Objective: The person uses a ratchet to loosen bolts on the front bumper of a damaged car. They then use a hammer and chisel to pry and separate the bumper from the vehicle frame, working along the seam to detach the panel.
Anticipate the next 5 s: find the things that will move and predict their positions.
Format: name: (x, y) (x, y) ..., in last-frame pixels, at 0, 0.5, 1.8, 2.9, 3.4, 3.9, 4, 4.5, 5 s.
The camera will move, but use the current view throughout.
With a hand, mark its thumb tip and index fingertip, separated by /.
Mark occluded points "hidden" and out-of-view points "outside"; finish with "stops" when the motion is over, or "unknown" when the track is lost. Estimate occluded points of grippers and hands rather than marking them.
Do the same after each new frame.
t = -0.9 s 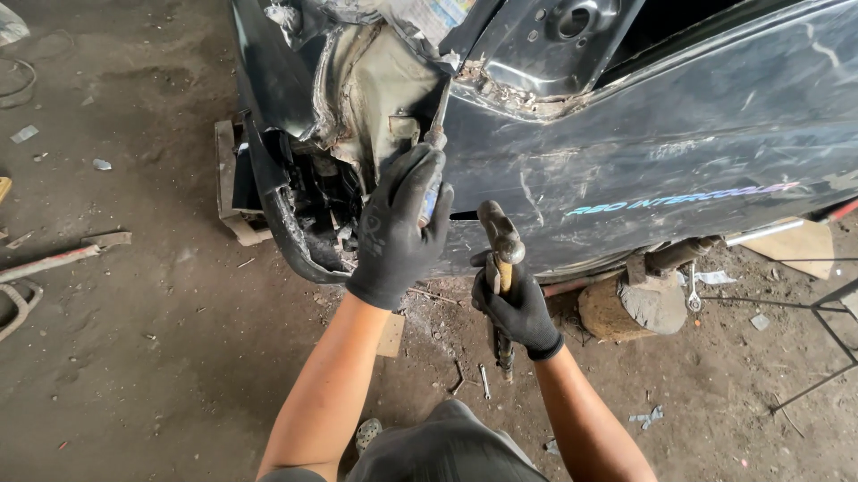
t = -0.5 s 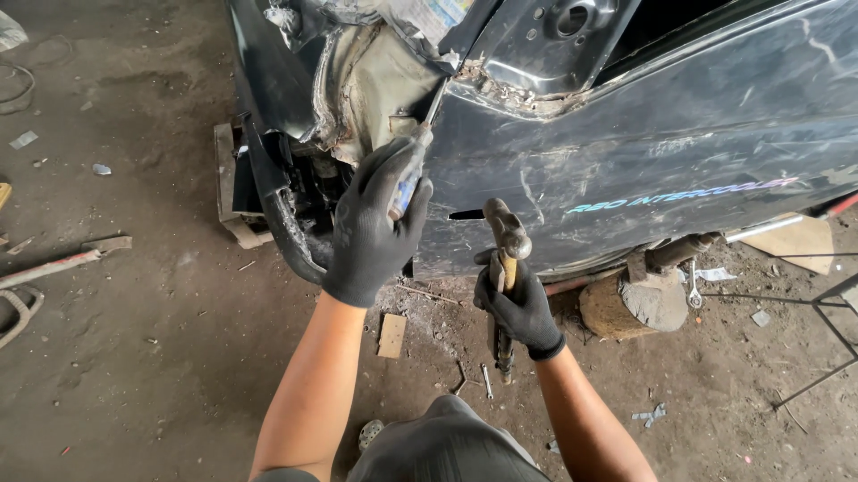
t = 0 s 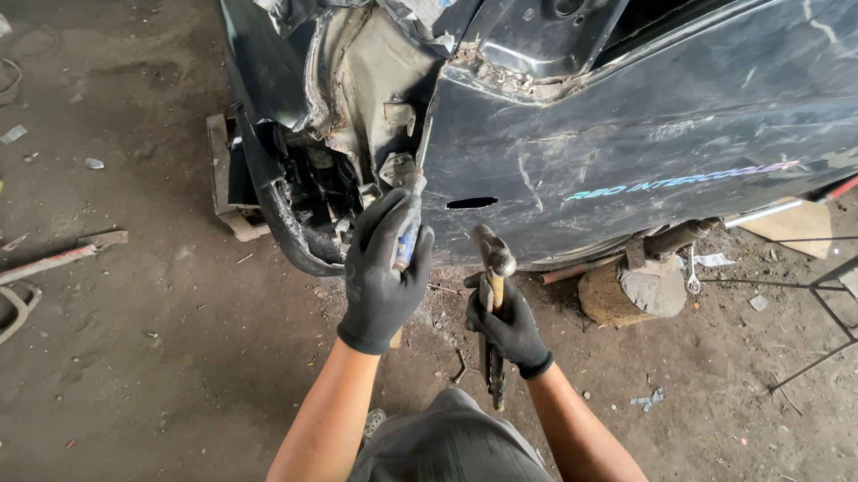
blue-handled chisel: (410, 221) (423, 245) (455, 321) (461, 345) hidden hidden hidden (440, 379) (413, 445)
ball-peen hammer with yellow handle: (496, 289) (501, 295) (519, 298) (522, 299) (509, 301) (503, 305) (503, 303) (467, 325) (437, 374)
flat dark metal bar: (485, 335) (482, 344) (479, 362) (504, 332) (490, 327) (487, 323) (486, 321) (452, 342) (413, 395)
left hand: (429, 231)/(411, 197) (444, 255)/(422, 230) (479, 330)/(469, 300) (489, 379)/(484, 307) (483, 381)/(470, 299) (462, 366)/(457, 292) (460, 364)/(456, 292) (450, 383)/(414, 325) (426, 449)/(384, 391)
right hand: (477, 311)/(470, 281) (480, 318)/(467, 282) (495, 334)/(500, 294) (495, 334)/(504, 290) (484, 335)/(495, 292) (476, 339)/(487, 299) (474, 341)/(485, 300) (455, 362)/(447, 319) (430, 412)/(418, 372)

